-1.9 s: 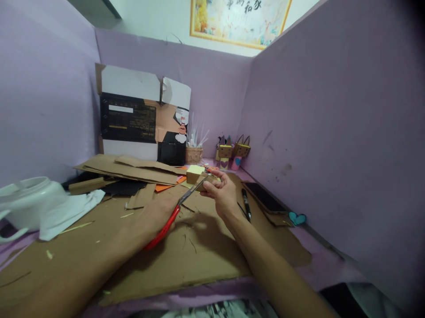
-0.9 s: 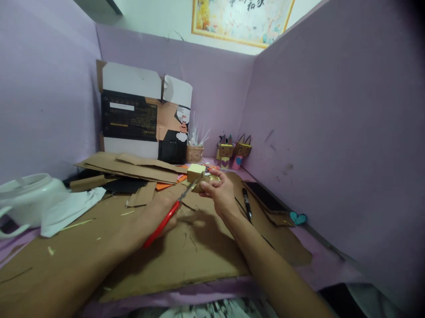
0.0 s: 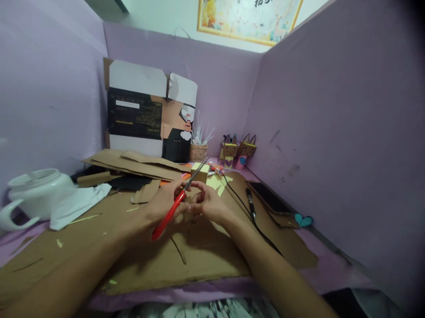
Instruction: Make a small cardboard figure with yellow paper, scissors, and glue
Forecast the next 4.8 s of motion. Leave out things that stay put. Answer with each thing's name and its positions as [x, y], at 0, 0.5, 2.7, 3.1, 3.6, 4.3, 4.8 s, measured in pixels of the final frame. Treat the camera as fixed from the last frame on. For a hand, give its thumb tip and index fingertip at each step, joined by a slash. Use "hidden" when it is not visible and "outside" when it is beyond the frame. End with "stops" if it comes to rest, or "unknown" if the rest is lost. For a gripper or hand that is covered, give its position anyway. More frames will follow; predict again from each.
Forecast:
scissors with red and yellow handles: [180, 196] [164, 182] [174, 198] [175, 199] [175, 197] stops
small brown cardboard piece: [192, 197] [190, 188] [212, 177] [209, 178] stops
left hand: [188, 204]/[190, 192] [182, 186]/[176, 176] [177, 200]/[190, 188] [178, 200]/[193, 187] [176, 200]/[192, 188] [174, 198]/[185, 190] [171, 196]/[183, 192]
right hand: [186, 208]/[186, 187] [191, 197]/[195, 179] [211, 179]/[214, 177] [209, 181]/[212, 180] [207, 181]/[211, 181] stops

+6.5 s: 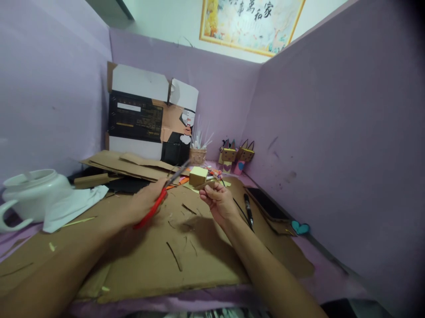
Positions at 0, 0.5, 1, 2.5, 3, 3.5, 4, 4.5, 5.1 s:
scissors with red and yellow handles: hidden [160, 193] [139, 208] stops
small brown cardboard piece: [208, 184] [209, 183] [201, 190] [191, 199] [189, 202] [190, 203] stops
right hand: [204, 187]/[210, 188] [205, 185]/[211, 186] [198, 189]/[205, 190] [192, 202]/[193, 197] [190, 199]/[194, 197] stops

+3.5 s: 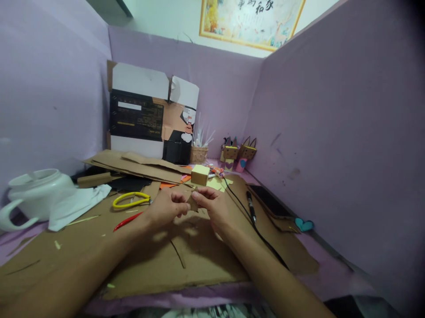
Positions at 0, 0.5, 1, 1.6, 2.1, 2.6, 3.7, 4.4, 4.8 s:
left hand: [189, 207]/[186, 212] [190, 208]/[186, 214] [191, 208]/[186, 214] [192, 207]/[187, 216] [191, 206]/[187, 213] [192, 202]/[189, 207] [192, 193]/[190, 197] [192, 197]/[187, 200] [189, 200]/[186, 200]
right hand: [191, 194]/[193, 195] [192, 195]/[194, 195] [193, 194]/[194, 196] [193, 194]/[194, 196] [192, 194]/[194, 200] [192, 195]/[194, 200] [193, 201]/[193, 202] [188, 201]/[190, 205] [187, 204]/[187, 193]

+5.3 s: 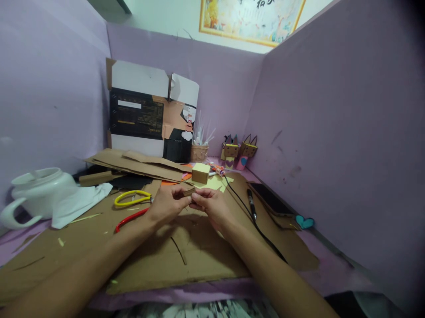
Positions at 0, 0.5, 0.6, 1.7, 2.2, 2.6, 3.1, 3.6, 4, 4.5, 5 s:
scissors with red and yellow handles: [143, 204] [143, 204] [143, 204] [151, 198] [150, 178] [161, 189] [172, 200] [173, 200] [173, 200] [174, 199] hidden
small brown cardboard piece: [189, 193] [191, 194] [195, 193] [199, 182] [203, 183] [204, 184] [201, 187] stops
left hand: [195, 199]/[193, 200] [193, 196]/[192, 198] [180, 192]/[181, 188] [150, 198]/[152, 199] [159, 174]/[170, 172] unknown
right hand: [190, 196]/[193, 194] [190, 197]/[193, 196] [193, 194]/[197, 193] [196, 181]/[202, 182] [201, 180]/[206, 181] [201, 182]/[206, 181] [198, 186]/[200, 183] [198, 187]/[198, 185] stops

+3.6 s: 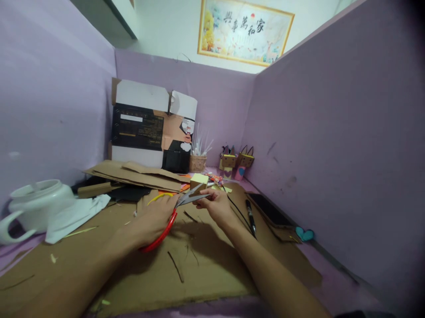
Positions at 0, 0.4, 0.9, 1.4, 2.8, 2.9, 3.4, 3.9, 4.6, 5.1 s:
scissors with red and yellow handles: [171, 212] [171, 211] [172, 211] hidden [173, 214] [173, 214] [143, 199] [129, 213] [125, 210] [125, 210]
small brown cardboard piece: [199, 199] [198, 199] [199, 199] [199, 199] [199, 200] [198, 200] [197, 199] [194, 201] [186, 196] [188, 205]
right hand: [196, 199]/[196, 196] [195, 199]/[196, 196] [195, 200]/[196, 197] [196, 200]/[196, 198] [196, 201]/[196, 199] [196, 201]/[196, 200] [197, 198]/[202, 196] [194, 201]/[197, 199] [189, 202]/[193, 198] [192, 209]/[192, 206]

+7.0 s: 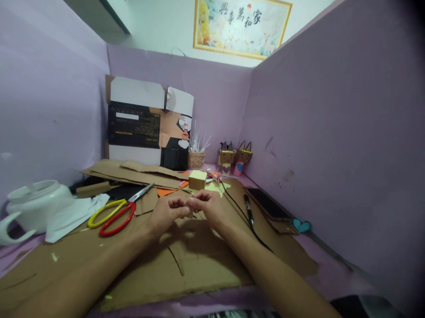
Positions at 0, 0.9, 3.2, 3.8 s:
left hand: [191, 210]/[188, 212] [183, 200]/[177, 202] unknown
right hand: [188, 200]/[191, 203] [182, 202]/[185, 210] [189, 199]/[190, 199] [188, 199]/[190, 198]

